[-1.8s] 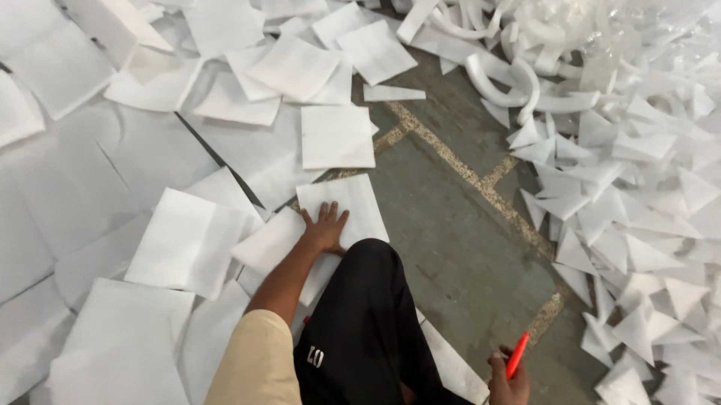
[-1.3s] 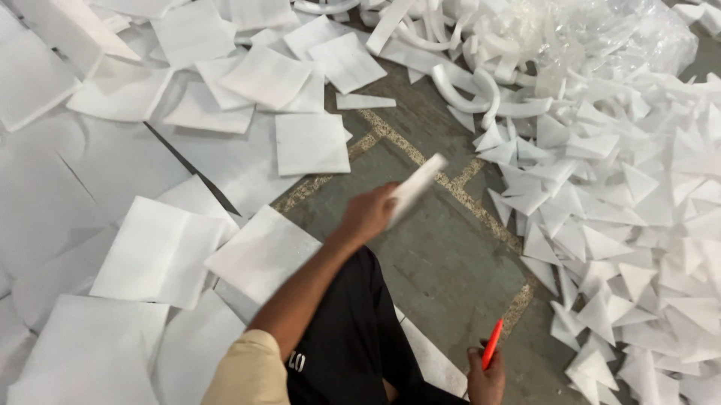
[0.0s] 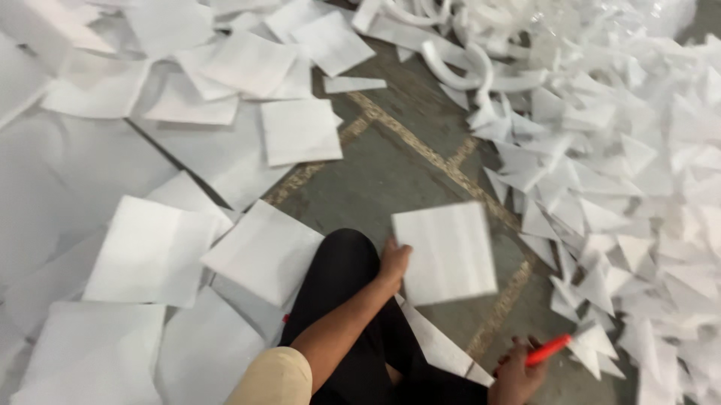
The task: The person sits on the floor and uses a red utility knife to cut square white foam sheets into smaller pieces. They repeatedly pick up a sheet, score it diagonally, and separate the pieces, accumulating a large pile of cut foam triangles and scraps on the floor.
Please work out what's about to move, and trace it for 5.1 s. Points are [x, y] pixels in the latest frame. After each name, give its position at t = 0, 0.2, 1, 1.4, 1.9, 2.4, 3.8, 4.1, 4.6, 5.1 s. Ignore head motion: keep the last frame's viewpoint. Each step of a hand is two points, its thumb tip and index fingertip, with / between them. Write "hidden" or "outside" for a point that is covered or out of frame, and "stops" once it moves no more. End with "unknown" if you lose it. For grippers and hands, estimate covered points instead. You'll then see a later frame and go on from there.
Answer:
red utility knife: [548, 350] [522, 332] [429, 221] [427, 204] [419, 288] [426, 282] [427, 282] [435, 231] [425, 292] [434, 287]
square white foam sheet: [444, 253] [421, 239] [422, 232] [419, 231] [420, 228] [424, 234] [430, 236] [428, 236] [429, 237] [437, 238]
left hand: [409, 246]/[403, 237] [409, 249]/[384, 220] [404, 241]/[411, 219] [405, 237]/[410, 220] [403, 239]/[409, 216] [403, 251]/[410, 231] [411, 269]/[410, 238] [411, 268]/[416, 228] [413, 269]/[416, 227] [414, 256]/[418, 242]
right hand: [520, 341]/[530, 337] [499, 336]/[511, 329] [424, 243]/[434, 220] [423, 223]/[431, 202] [418, 317]/[425, 290] [423, 307]/[434, 282] [422, 307]/[433, 285] [430, 252]/[439, 232] [422, 318]/[429, 292] [428, 314]/[440, 292]

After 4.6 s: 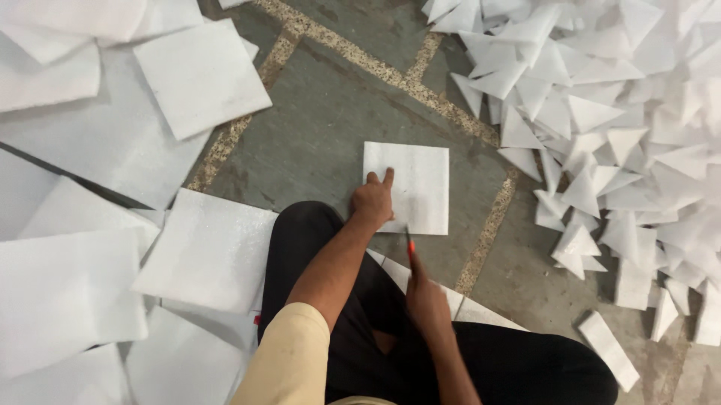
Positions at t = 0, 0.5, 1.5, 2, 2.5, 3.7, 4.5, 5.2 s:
red utility knife: [411, 247] [421, 241] [414, 272] [463, 218] [468, 213] [451, 220] [440, 253] [411, 292]
square white foam sheet: [407, 188] [413, 183] [412, 182] [428, 197] [424, 198] [412, 197] [415, 195] [406, 278]
left hand: [393, 217]/[388, 168] [392, 200]/[394, 183] [393, 199]/[397, 160] [397, 176]/[386, 149] [410, 182]/[407, 169] [413, 194]/[394, 177] [401, 205]/[402, 179] [404, 296]/[402, 264]
right hand: [412, 277]/[416, 245] [419, 272]/[427, 243] [412, 286]/[421, 261] [447, 221]/[451, 222] [449, 215]/[455, 214] [429, 223]/[427, 216] [417, 258]/[428, 242] [402, 297]/[416, 270]

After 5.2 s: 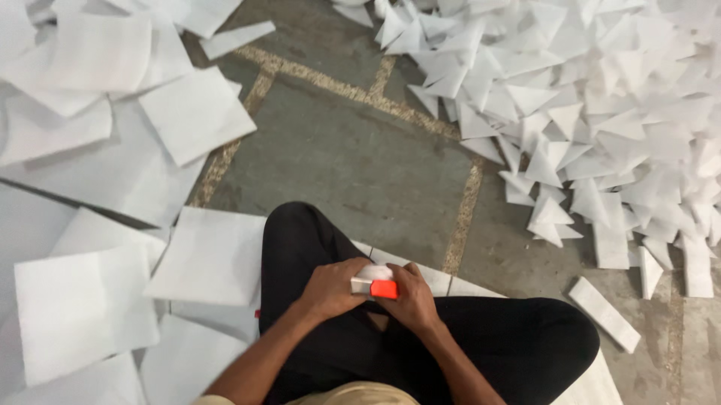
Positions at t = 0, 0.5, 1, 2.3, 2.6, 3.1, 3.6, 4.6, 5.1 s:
red utility knife: [383, 289] [426, 267] [452, 257] [452, 243] [449, 242] [493, 243] [524, 253] [373, 182] [360, 149]
square white foam sheet: [374, 276] [398, 296] [419, 301] hidden hidden hidden hidden hidden hidden
square white foam sheet: [208, 255] [208, 255] [208, 255] [208, 253] [249, 194] [435, 234] [438, 247] [366, 187] [365, 187]
left hand: [373, 290]/[368, 262] [397, 290]/[389, 244] [423, 323]/[431, 258] [270, 270]/[231, 229] [284, 207]/[278, 192] [403, 242]/[386, 205] [393, 224]/[396, 221] [350, 209]/[354, 174] [352, 209]/[353, 174]
right hand: [376, 295]/[384, 267] [422, 271]/[431, 255] [447, 263]/[447, 257] [439, 252]/[440, 248] [434, 255]/[438, 244] [470, 247]/[472, 241] [507, 250]/[502, 245] [376, 209]/[377, 181] [363, 168]/[363, 146]

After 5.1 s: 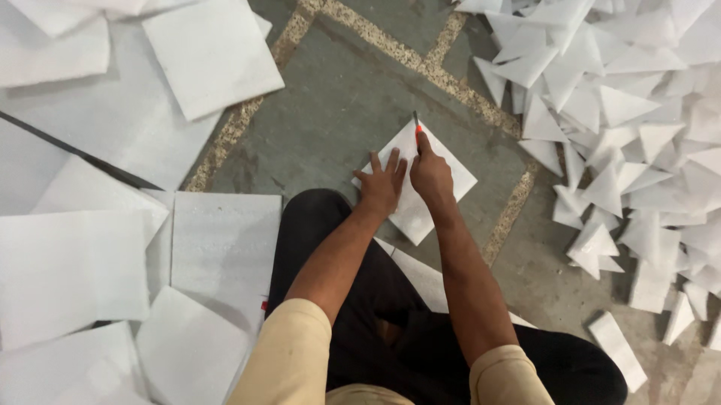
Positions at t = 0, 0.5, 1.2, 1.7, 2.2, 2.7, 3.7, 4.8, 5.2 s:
red utility knife: [419, 135] [421, 269] [424, 144] [422, 167] [427, 231] [417, 163] [430, 192] [451, 243] [481, 205]
square white foam sheet: [416, 181] [417, 175] [417, 175] [418, 167] [419, 172] [413, 183] [417, 164] [421, 168] [435, 188]
left hand: [393, 198]/[402, 159] [392, 205]/[403, 154] [394, 204]/[403, 153] [393, 197]/[404, 151] [405, 204]/[397, 167] [398, 213]/[397, 165] [407, 194]/[406, 153] [405, 195]/[412, 157] [408, 184]/[395, 151]
right hand: [418, 158]/[423, 132] [424, 299]/[426, 268] [421, 173]/[428, 146] [421, 190]/[425, 165] [426, 264]/[435, 234] [415, 185]/[421, 160] [426, 221]/[438, 194] [447, 267]/[457, 250] [466, 215]/[472, 215]

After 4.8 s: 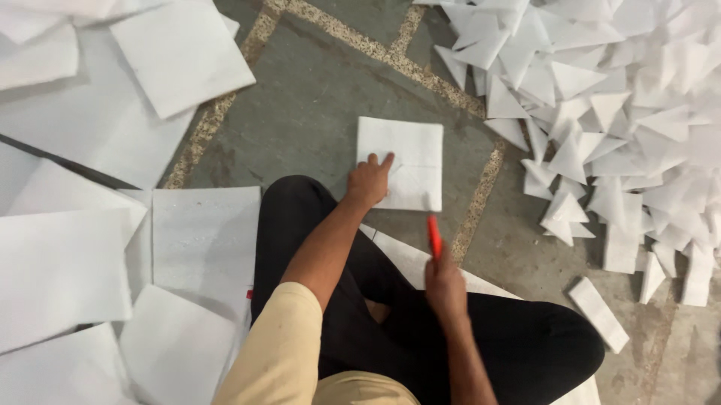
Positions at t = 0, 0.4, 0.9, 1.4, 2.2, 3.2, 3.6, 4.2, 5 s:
red utility knife: [434, 236] [461, 197] [440, 198] [451, 202] [433, 237] [471, 231] [404, 241] [426, 227] [426, 227]
square white foam sheet: [400, 164] [416, 183] [422, 193] [421, 197] [413, 250] [412, 260] hidden hidden hidden
square white foam sheet: hidden hidden [605, 403] [605, 403] [605, 403] [605, 403] [605, 403] [545, 318] outside
left hand: [386, 193]/[390, 155] [388, 181]/[374, 150] [429, 196]/[415, 168] [418, 190]/[414, 168] [404, 265]/[406, 240] [452, 260]/[463, 229] [572, 172]/[583, 113] [461, 217]/[479, 182] outside/[607, 373]
right hand: [432, 260]/[441, 243] [447, 208]/[453, 207] [431, 209]/[426, 200] [427, 213]/[426, 208] [422, 257]/[443, 221] [459, 241]/[463, 238] [402, 265]/[420, 237] [529, 331]/[567, 369] outside

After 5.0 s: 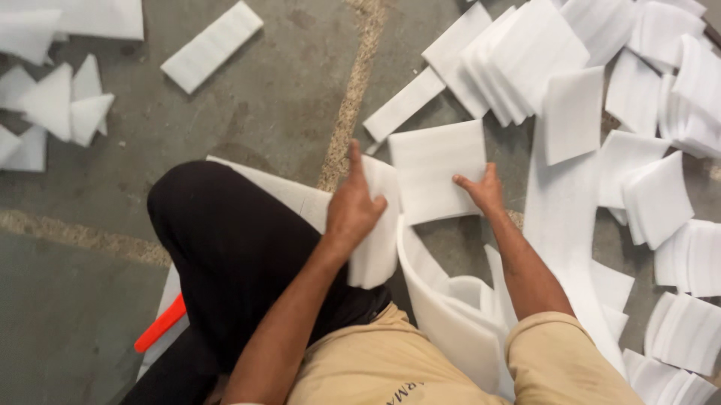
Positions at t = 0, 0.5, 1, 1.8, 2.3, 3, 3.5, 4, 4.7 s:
square white foam sheet: [437, 171] [661, 88] [422, 134] [456, 141] [333, 85] outside hidden hidden hidden
stack of white foam squares: [374, 225] [86, 204] [135, 151] [361, 164] [9, 157] outside hidden hidden hidden
long white foam sheet: [451, 315] [451, 315] [451, 315] [451, 315] [451, 315] [451, 315] [451, 315] [478, 316] [404, 154]
left hand: [381, 197]/[339, 138] [97, 235]/outside [82, 195]/[13, 183] [346, 146]/[306, 129] [16, 194]/outside outside outside [206, 302]/[108, 301] [300, 200]/[296, 165]
right hand: [454, 177]/[483, 164] [634, 123]/[668, 111] [458, 169]/[457, 147] [455, 170]/[459, 167] [348, 109]/[362, 97] [23, 330]/outside [188, 262]/[158, 214] [461, 350]/[462, 321] [273, 25]/outside

